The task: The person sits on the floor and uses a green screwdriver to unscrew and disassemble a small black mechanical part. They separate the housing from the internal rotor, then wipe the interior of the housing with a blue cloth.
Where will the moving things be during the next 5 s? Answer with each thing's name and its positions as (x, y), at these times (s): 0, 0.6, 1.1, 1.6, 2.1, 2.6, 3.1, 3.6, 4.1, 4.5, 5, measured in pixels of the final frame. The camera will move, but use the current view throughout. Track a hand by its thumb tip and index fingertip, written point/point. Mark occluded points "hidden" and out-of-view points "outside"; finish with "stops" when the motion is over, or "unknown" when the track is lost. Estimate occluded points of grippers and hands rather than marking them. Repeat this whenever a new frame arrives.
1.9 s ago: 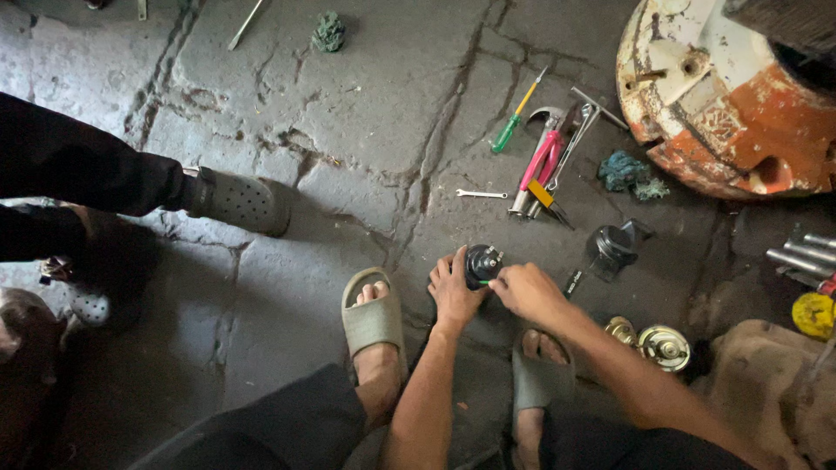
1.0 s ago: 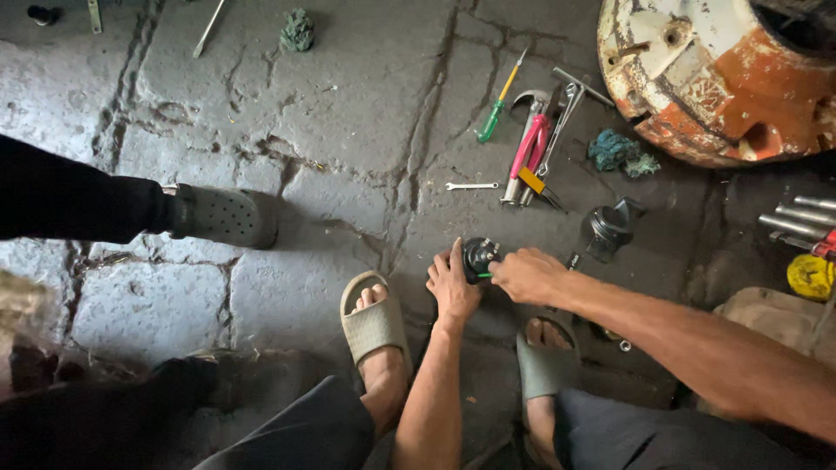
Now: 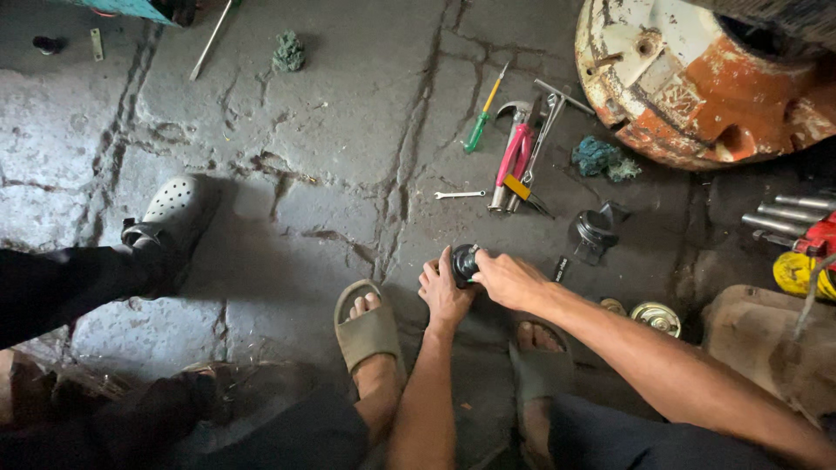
right hand: (466, 275)/(480, 262) (462, 267)/(475, 253) (463, 277)/(478, 258) (463, 269)/(478, 257) (471, 294)/(459, 290) (468, 282)/(479, 279) (466, 282)/(490, 284) (474, 284)/(487, 277) (486, 288)/(491, 275) (482, 277)/(488, 273) (479, 276)/(486, 271)

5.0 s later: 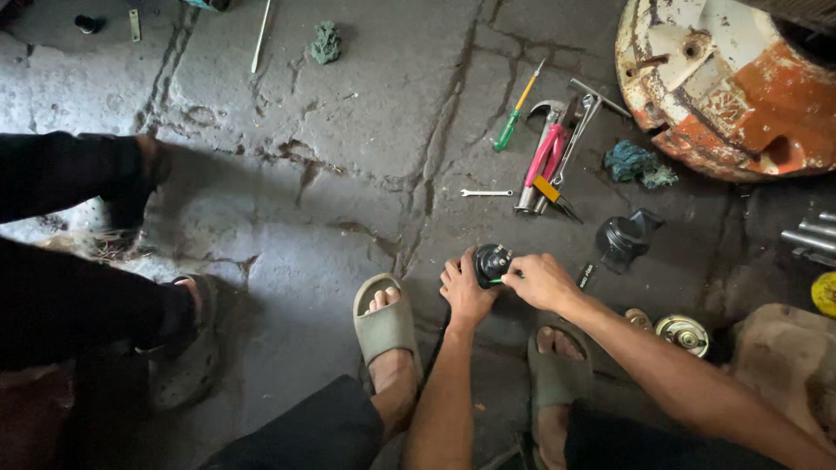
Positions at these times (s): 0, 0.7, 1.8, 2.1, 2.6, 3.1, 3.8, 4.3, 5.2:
small green screwdriver: (498, 281) hidden hidden (496, 275) (496, 280) (495, 281) (489, 280) (496, 281) (572, 255)
left hand: (505, 288)/(472, 248) (499, 282)/(471, 246) (501, 287)/(472, 249) (503, 286)/(473, 250) (505, 289)/(469, 249) (501, 287)/(469, 249) (494, 283)/(468, 247) (503, 286)/(466, 249) (481, 288)/(470, 283)
right hand: (500, 277)/(507, 273) (489, 292)/(486, 278) (487, 273)/(503, 259) (496, 273)/(492, 260) (500, 282)/(493, 272) (494, 283)/(492, 269) (498, 279)/(502, 267) (500, 283)/(498, 270) (544, 267)/(542, 264)

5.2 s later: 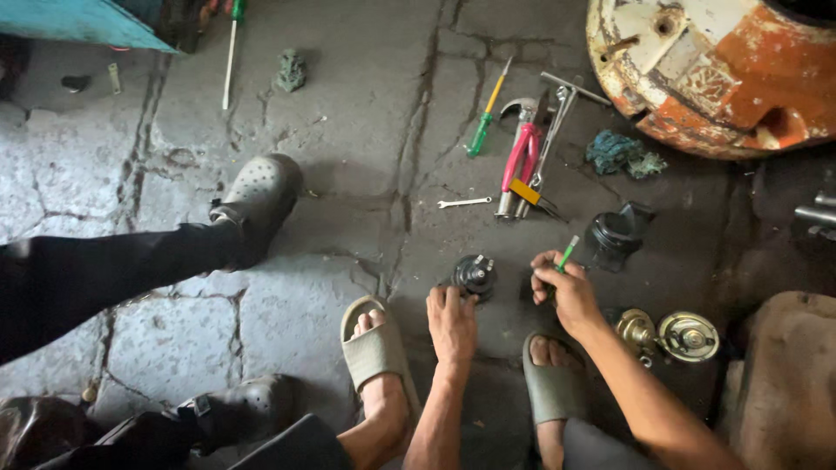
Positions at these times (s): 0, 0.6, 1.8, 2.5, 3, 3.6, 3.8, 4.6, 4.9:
small green screwdriver: (567, 255) (502, 217) (488, 218) (508, 245) (526, 274) (588, 322) (591, 327) (660, 356) (731, 384)
yellow-handled tool: (532, 197) (528, 195) (562, 202) stops
left hand: (475, 297)/(462, 293) (468, 302)/(457, 298) (460, 303)/(454, 292) (468, 303)/(462, 301) (470, 298)/(463, 298) (465, 291)/(461, 294) (469, 291)/(462, 293) (488, 275)/(468, 249) (497, 275)/(453, 256)
right hand: (539, 270)/(536, 267) (504, 223)/(501, 204) (494, 225)/(497, 218) (503, 248)/(509, 238) (516, 274)/(519, 268) (565, 330)/(562, 326) (568, 335)/(564, 332) (639, 364)/(620, 356) (727, 393)/(719, 372)

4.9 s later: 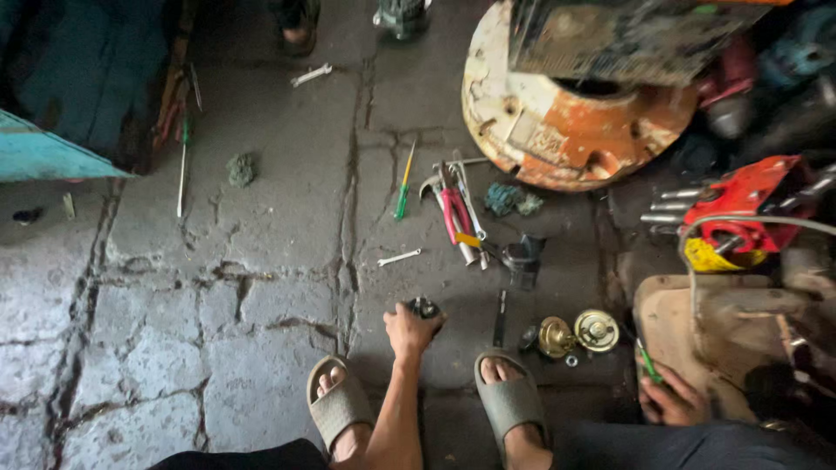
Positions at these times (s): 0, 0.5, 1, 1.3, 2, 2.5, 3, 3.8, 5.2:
small black round mechanical part: (421, 312) (433, 317) (419, 362) (403, 371) (420, 374) (423, 382) (427, 388) (437, 376) (440, 382)
small green screwdriver: (649, 364) (621, 242) (468, 363) (460, 366) (460, 370) (465, 371) (463, 374) (467, 359) (461, 364)
left hand: (444, 317)/(403, 308) (472, 333)/(393, 282) (456, 375)/(396, 321) (436, 378)/(378, 332) (459, 395)/(405, 327) (443, 400)/(405, 337) (439, 415)/(417, 342) (467, 412)/(435, 348) (470, 422)/(443, 352)
right hand: (647, 373)/(639, 358) (666, 278)/(650, 256) (486, 383)/(476, 366) (490, 381)/(479, 379) (488, 386)/(477, 380) (486, 381)/(494, 393) (492, 406)/(480, 389) (454, 368)/(455, 354) (463, 353)/(475, 358)

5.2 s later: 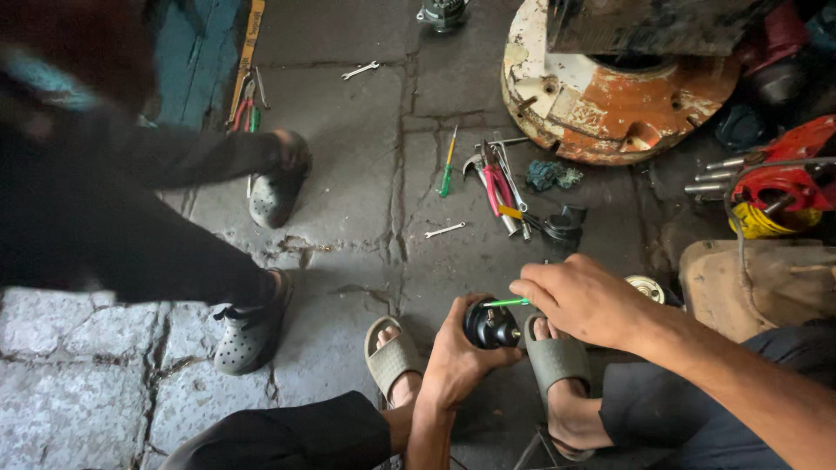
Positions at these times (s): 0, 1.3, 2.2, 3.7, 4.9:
small black round mechanical part: (491, 325) (491, 320) (516, 317) (522, 317) (528, 318)
small green screwdriver: (512, 302) (517, 286) (514, 296) (519, 289) (700, 168)
left hand: (521, 358)/(493, 301) (523, 346)/(494, 297) (537, 340)/(519, 297) (540, 340)/(526, 291) (546, 344)/(524, 285)
right hand: (514, 290)/(525, 297) (521, 297)/(528, 272) (526, 290)/(546, 277) (526, 283)/(522, 276) (713, 170)/(687, 167)

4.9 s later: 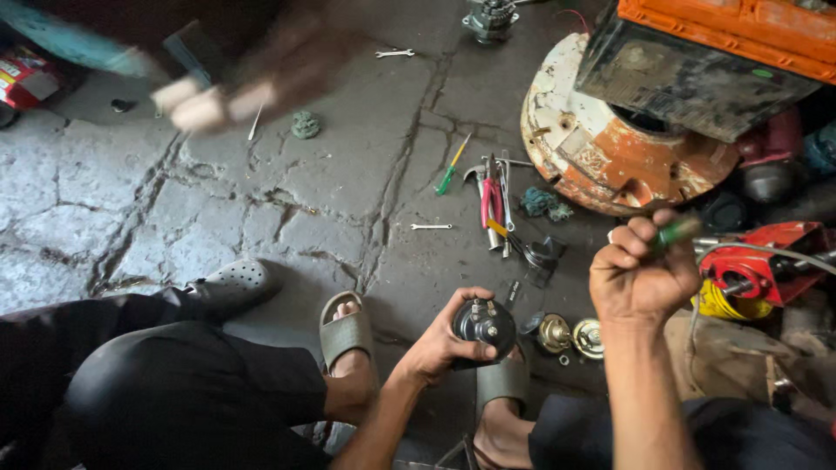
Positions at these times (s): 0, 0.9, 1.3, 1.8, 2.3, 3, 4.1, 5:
small black round mechanical part: (482, 329) (471, 359) (451, 349) (440, 331) (456, 305) (445, 298) (438, 310) (435, 297)
small green screwdriver: (674, 232) (545, 310) (506, 333) (497, 319) hidden hidden (481, 459) (464, 261)
left hand: (492, 356)/(488, 298) (466, 385)/(485, 338) (458, 372)/(465, 331) (456, 355)/(449, 318) (476, 331)/(468, 279) (466, 329)/(453, 270) (458, 340)/(439, 271) (450, 318)/(430, 268)
right hand: (685, 238)/(663, 228) (479, 334)/(473, 335) (457, 295)/(456, 293) (473, 250)/(473, 259) (521, 464)/(505, 431) outside/(443, 452) (486, 432)/(478, 394) (474, 248)/(475, 229)

